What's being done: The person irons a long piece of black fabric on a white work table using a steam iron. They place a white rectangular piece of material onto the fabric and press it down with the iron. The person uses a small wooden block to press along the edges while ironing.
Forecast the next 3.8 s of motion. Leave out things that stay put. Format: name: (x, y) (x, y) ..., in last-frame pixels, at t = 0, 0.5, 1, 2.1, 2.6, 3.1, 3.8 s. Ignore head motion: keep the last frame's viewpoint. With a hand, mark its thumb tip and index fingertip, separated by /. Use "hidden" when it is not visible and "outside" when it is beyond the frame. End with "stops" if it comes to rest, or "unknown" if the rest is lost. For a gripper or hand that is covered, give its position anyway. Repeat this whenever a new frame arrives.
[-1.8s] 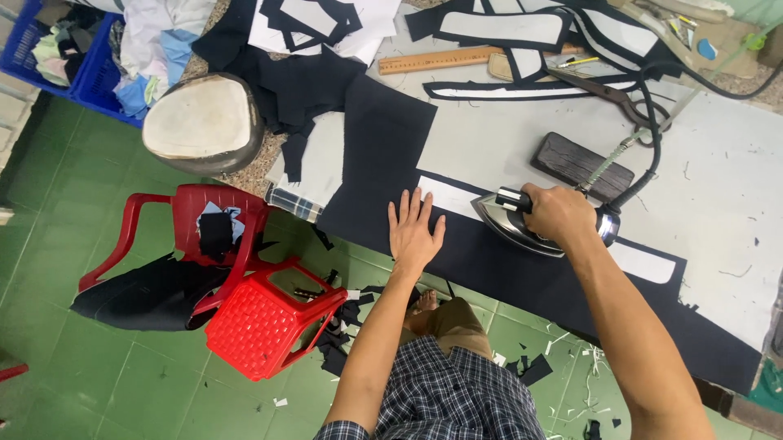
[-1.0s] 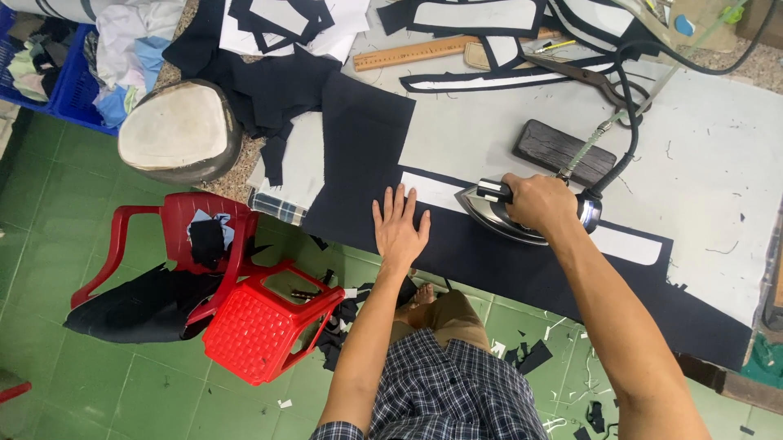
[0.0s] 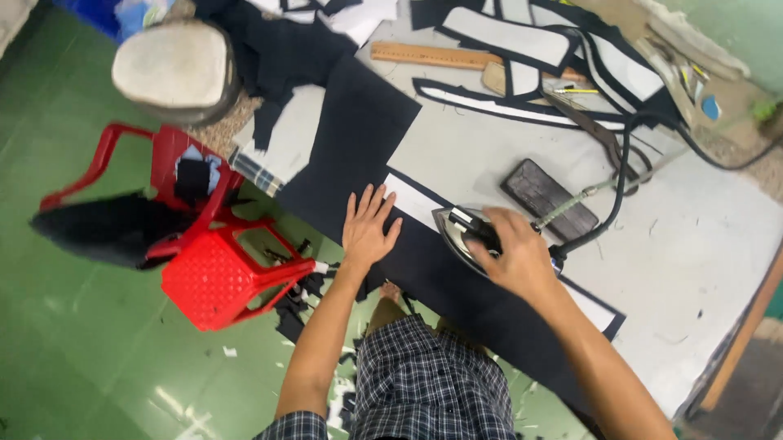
steel steam iron with black handle: (489, 246) (488, 244) (455, 219) (544, 274) (494, 245) (432, 205) (414, 194)
left hand: (401, 218)/(395, 193) (402, 218)/(396, 193) (401, 216)/(395, 191) (400, 215)/(394, 191) (402, 217)/(394, 192) (399, 215)/(383, 183) (518, 276)/(509, 268)
right hand: (468, 244)/(483, 210) (488, 268)/(489, 223) (441, 216)/(453, 190) (530, 276)/(541, 252) (484, 249)/(495, 227) (423, 204)/(434, 182) (395, 186)/(400, 163)

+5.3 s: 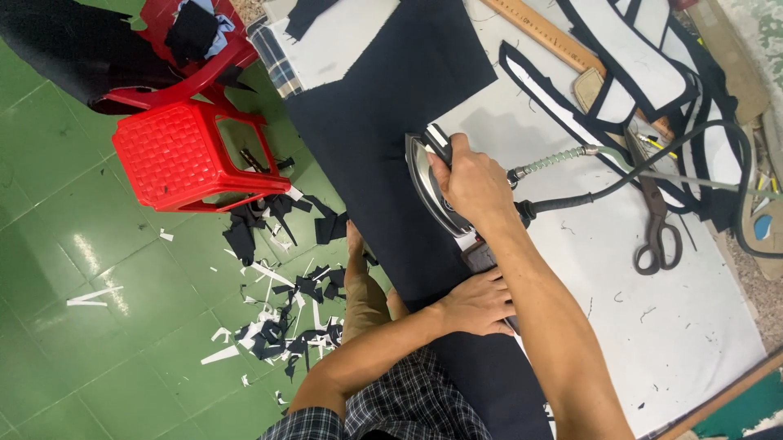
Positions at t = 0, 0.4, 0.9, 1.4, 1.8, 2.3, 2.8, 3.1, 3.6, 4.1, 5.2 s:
steel steam iron with black handle: (447, 186) (434, 172) (424, 153) (424, 155) (423, 155) (424, 157) (424, 156) (424, 157) (424, 155) (425, 149) (435, 155)
left hand: (515, 337)/(535, 307) (515, 334)/(536, 307) (518, 334)/(529, 313) (421, 221)/(403, 187) (425, 208)/(383, 176) (424, 209)/(382, 177) (423, 209)/(381, 177) (422, 209)/(380, 176) (418, 209)/(376, 176) (359, 113)/(328, 72) (349, 87)/(325, 49)
right hand: (429, 160)/(453, 153) (419, 150)/(441, 142) (401, 126)/(425, 116) (396, 132)/(427, 116) (396, 131)/(428, 117) (396, 130)/(428, 117) (395, 128)/(428, 116) (397, 124)/(428, 114) (403, 124)/(423, 102) (399, 134)/(424, 110) (411, 139)/(427, 123)

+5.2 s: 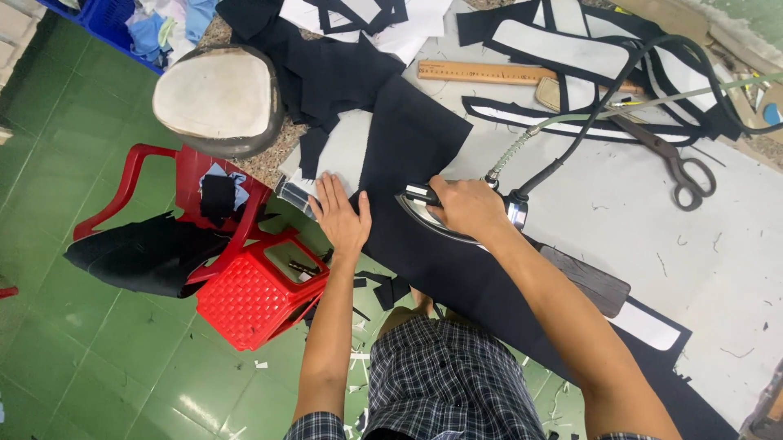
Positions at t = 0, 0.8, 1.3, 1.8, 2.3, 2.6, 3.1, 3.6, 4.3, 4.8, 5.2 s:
steel steam iron with black handle: (459, 213) (469, 226) (451, 216) (446, 211) (455, 220) (466, 228) (476, 233) (460, 223) (431, 212) (435, 216) (464, 230)
small dark wooden block: (585, 280) (585, 280) (585, 280) (585, 280) (568, 281) stops
left hand: (364, 192)/(334, 175) (364, 190)/(333, 174) (359, 190)/(329, 173) (428, 259)/(414, 234) (608, 311)/(594, 262) (607, 313)/(596, 262) (606, 309)/(599, 265) (606, 310)/(598, 266) (598, 319)/(587, 271) stops
right hand: (434, 211)/(439, 192) (443, 224)/(457, 200) (431, 210)/(448, 192) (422, 204)/(439, 187) (427, 211)/(431, 184) (439, 220)/(444, 195) (448, 228)/(459, 203) (436, 220)/(452, 203) (404, 207)/(424, 191) (408, 207)/(424, 193) (436, 221)/(450, 208)

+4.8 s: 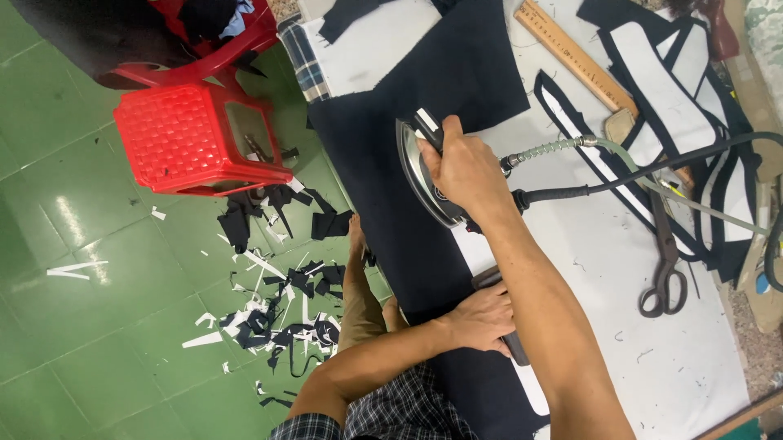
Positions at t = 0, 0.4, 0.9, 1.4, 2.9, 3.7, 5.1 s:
steel steam iron with black handle: (442, 172) (460, 206) (465, 210) (461, 199) (451, 183) (460, 183) (519, 305)
small dark wooden block: (507, 314) (505, 316) (503, 315) (505, 314) (506, 315) (361, 183) (436, 178)
left hand: (511, 361)/(540, 312) (511, 362)/(536, 316) (512, 356)/(536, 318) (510, 357)/(535, 317) (492, 351)/(537, 325) (362, 212)/(349, 163) (408, 199)/(458, 177)
right hand: (421, 143)/(446, 140) (441, 177)/(461, 174) (443, 189)/(466, 187) (438, 174)/(462, 175) (432, 154)/(457, 154) (437, 164)/(459, 157) (492, 288)/(512, 283)

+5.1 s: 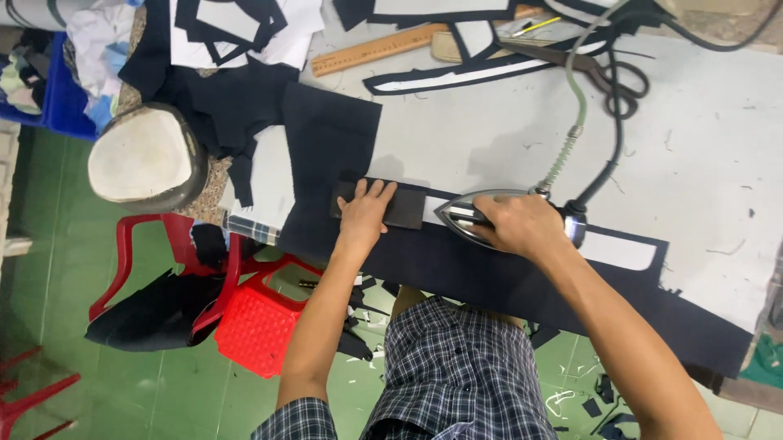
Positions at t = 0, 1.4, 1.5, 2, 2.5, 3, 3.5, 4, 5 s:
steel steam iron with black handle: (505, 222) (505, 224) (505, 225) (505, 224) (505, 224) (506, 224) (495, 218) (501, 219) (612, 246)
small dark wooden block: (379, 204) (381, 204) (381, 205) (381, 205) (380, 205) (380, 204) (358, 198) stops
left hand: (381, 232)/(395, 186) (385, 231)/(393, 185) (386, 231)/(393, 185) (386, 231)/(393, 184) (386, 231)/(392, 186) (387, 229)/(395, 184) (386, 212)/(355, 178) (392, 209)/(352, 173) (391, 207)/(351, 175)
right hand: (475, 232)/(486, 213) (480, 232)/(482, 210) (481, 231)/(483, 209) (481, 233)/(483, 211) (480, 232)/(482, 210) (474, 231)/(475, 205) (478, 232)/(488, 206) (484, 228)/(499, 207) (615, 267)/(622, 233)

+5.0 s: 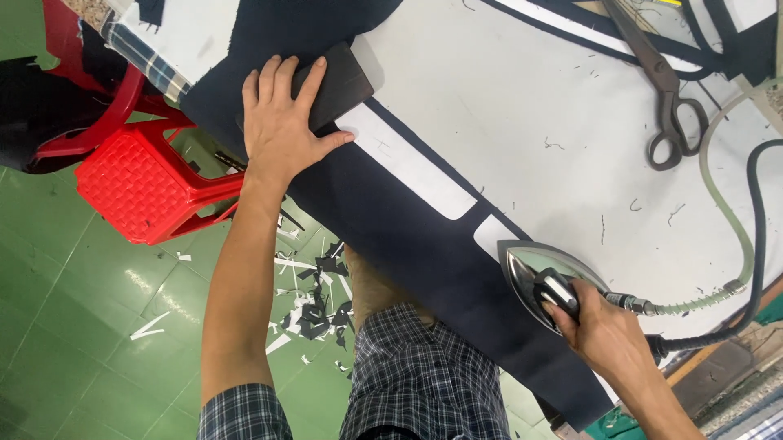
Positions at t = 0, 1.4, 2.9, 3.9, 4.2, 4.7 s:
steel steam iron with black handle: (559, 291) (378, 149) (404, 168) (412, 166) stops
small dark wooden block: (321, 93) (234, 41) (238, 44) (234, 42) (235, 36) outside
left hand: (356, 133)/(322, 61) (279, 76)/(231, 21) (276, 75)/(232, 20) (274, 72)/(231, 19) (262, 73)/(229, 14) (242, 26)/outside
right hand: (550, 312)/(576, 283) (353, 141)/(369, 101) (380, 161)/(412, 146) (392, 165)/(426, 151) (388, 167)/(425, 156) (386, 174)/(424, 161)

